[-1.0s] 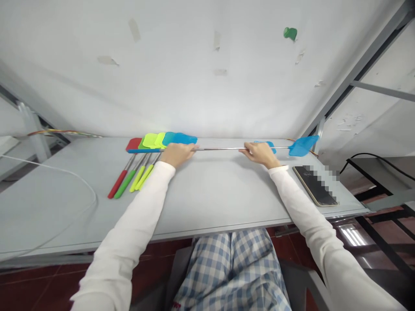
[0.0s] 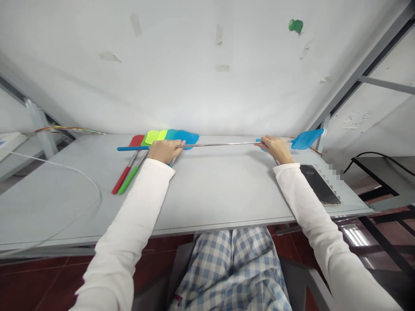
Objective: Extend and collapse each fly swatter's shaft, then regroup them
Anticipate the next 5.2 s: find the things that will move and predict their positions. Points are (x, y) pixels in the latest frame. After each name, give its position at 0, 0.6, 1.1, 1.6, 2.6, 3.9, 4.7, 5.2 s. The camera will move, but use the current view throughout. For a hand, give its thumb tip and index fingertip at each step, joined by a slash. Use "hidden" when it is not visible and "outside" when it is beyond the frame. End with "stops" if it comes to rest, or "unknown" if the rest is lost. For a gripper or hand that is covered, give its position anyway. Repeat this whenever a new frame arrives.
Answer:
blue telescopic fly swatter: (222, 144) (211, 147) (216, 157) (229, 149) (229, 159) (218, 147) (257, 151) (267, 160)
left hand: (184, 143)/(179, 149) (186, 143)/(179, 150) (212, 151)/(203, 159) (197, 151)/(190, 153) (218, 157)/(210, 162) (215, 153)/(210, 161) (187, 152)/(185, 145) (186, 152)/(183, 151)
right hand: (256, 142)/(262, 144) (252, 146)/(258, 149) (238, 152)/(245, 155) (255, 143)/(261, 148) (230, 156)/(237, 158) (253, 132)/(240, 141) (254, 153)/(255, 152) (258, 152)/(258, 148)

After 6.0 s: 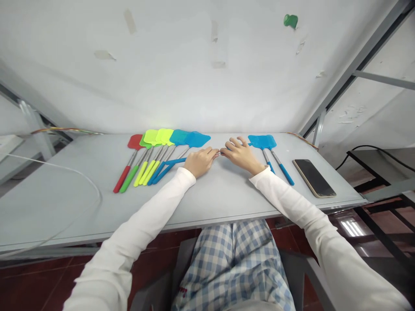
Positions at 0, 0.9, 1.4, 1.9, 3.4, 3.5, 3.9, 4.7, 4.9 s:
blue telescopic fly swatter: (209, 153) (214, 153) (227, 144) (228, 140) (220, 147) (219, 146) (220, 148) (214, 145) (214, 149)
left hand: (217, 156)/(217, 153) (214, 155)/(213, 153) (196, 148)/(194, 147) (178, 145)/(176, 145) (185, 146)/(177, 152) (186, 145)/(177, 152) (197, 147)/(187, 154) (191, 148)/(187, 151) (191, 149)/(187, 150)
right hand: (224, 153)/(223, 152) (223, 153)/(224, 153) (247, 143)/(250, 144) (263, 138)/(266, 141) (251, 143)/(252, 146) (250, 143)/(251, 147) (241, 147)/(243, 150) (243, 147)/(246, 146) (241, 151)/(245, 154)

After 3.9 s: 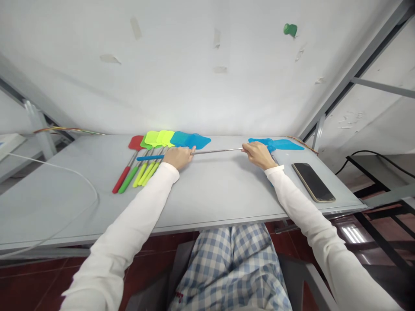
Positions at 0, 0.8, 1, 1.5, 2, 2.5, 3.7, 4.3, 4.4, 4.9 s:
blue telescopic fly swatter: (220, 151) (215, 148) (215, 152) (220, 160) (212, 154) (211, 155) (232, 154) (256, 159) stops
blue telescopic fly swatter: (182, 156) (182, 156) (182, 156) (182, 156) (182, 156) (182, 156) (182, 156) (195, 152) (205, 152) (215, 159)
left hand: (197, 150)/(187, 156) (192, 150)/(187, 153) (192, 151)/(188, 152) (210, 159)/(206, 160) (205, 153)/(200, 156) (205, 153)/(199, 155) (219, 160)/(222, 162) (197, 153)/(195, 151) (206, 155)/(204, 151) (217, 160)/(218, 155)
right hand: (241, 150)/(243, 153) (243, 150)/(246, 150) (242, 154)/(245, 158) (224, 163)/(229, 164) (236, 146)/(245, 132) (235, 147)/(237, 145) (230, 152)/(235, 157) (250, 150)/(253, 147) (240, 150)/(241, 142) (228, 157)/(224, 155)

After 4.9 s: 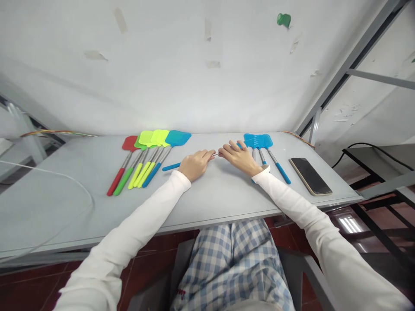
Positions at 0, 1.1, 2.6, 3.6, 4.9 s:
blue telescopic fly swatter: (211, 157) (218, 152) (231, 139) (235, 150) (222, 165)
left hand: (214, 158)/(214, 153) (205, 155)/(205, 152) (186, 150)/(176, 152) (210, 161)/(200, 161) (217, 168)/(208, 169)
right hand: (224, 155)/(221, 153) (227, 152)/(226, 153) (261, 135)/(259, 136) (238, 151)/(230, 154) (226, 153)/(222, 150)

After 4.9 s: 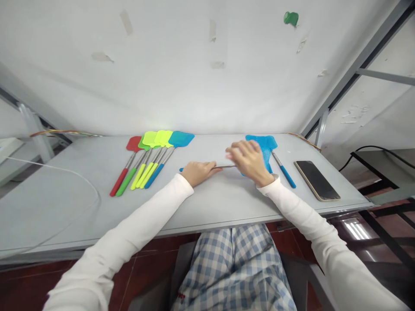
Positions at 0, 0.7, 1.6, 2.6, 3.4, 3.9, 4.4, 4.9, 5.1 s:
blue telescopic fly swatter: (226, 167) (217, 156) (220, 143) (229, 145) (233, 140) (233, 140) (238, 150) (239, 154) (234, 152)
left hand: (220, 169)/(212, 170) (215, 159)/(208, 159) (198, 151)/(192, 152) (183, 150)/(178, 151) (183, 147)/(180, 148) (174, 143)/(166, 149) (199, 148)/(188, 153) (209, 153)/(201, 159) (199, 147)/(192, 154)
right hand: (229, 155)/(226, 152) (227, 158)/(226, 156) (256, 140)/(249, 140) (253, 145)/(261, 145) (260, 137)/(261, 137) (262, 140)/(263, 141) (240, 151)/(242, 152) (231, 157)/(234, 157) (240, 151)/(244, 151)

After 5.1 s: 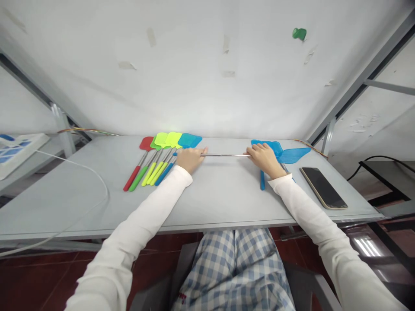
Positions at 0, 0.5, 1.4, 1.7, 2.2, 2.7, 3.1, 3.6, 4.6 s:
blue telescopic fly swatter: (240, 155) (232, 154) (230, 159) (215, 152) (215, 155) (217, 160) (218, 160) (220, 157) (238, 159)
left hand: (206, 150)/(199, 156) (203, 146)/(197, 154) (215, 153)/(208, 161) (198, 147)/(191, 156) (201, 149)/(194, 157) (210, 155)/(202, 160) (212, 157)/(204, 162) (216, 160)/(208, 165) (229, 166)/(230, 171)
right hand: (245, 155)/(249, 156) (242, 156)/(248, 155) (228, 160)/(231, 158) (240, 149)/(253, 130) (249, 142)/(248, 146) (241, 144)/(244, 153) (241, 144)/(243, 152) (247, 145)/(245, 147) (235, 156)/(236, 157)

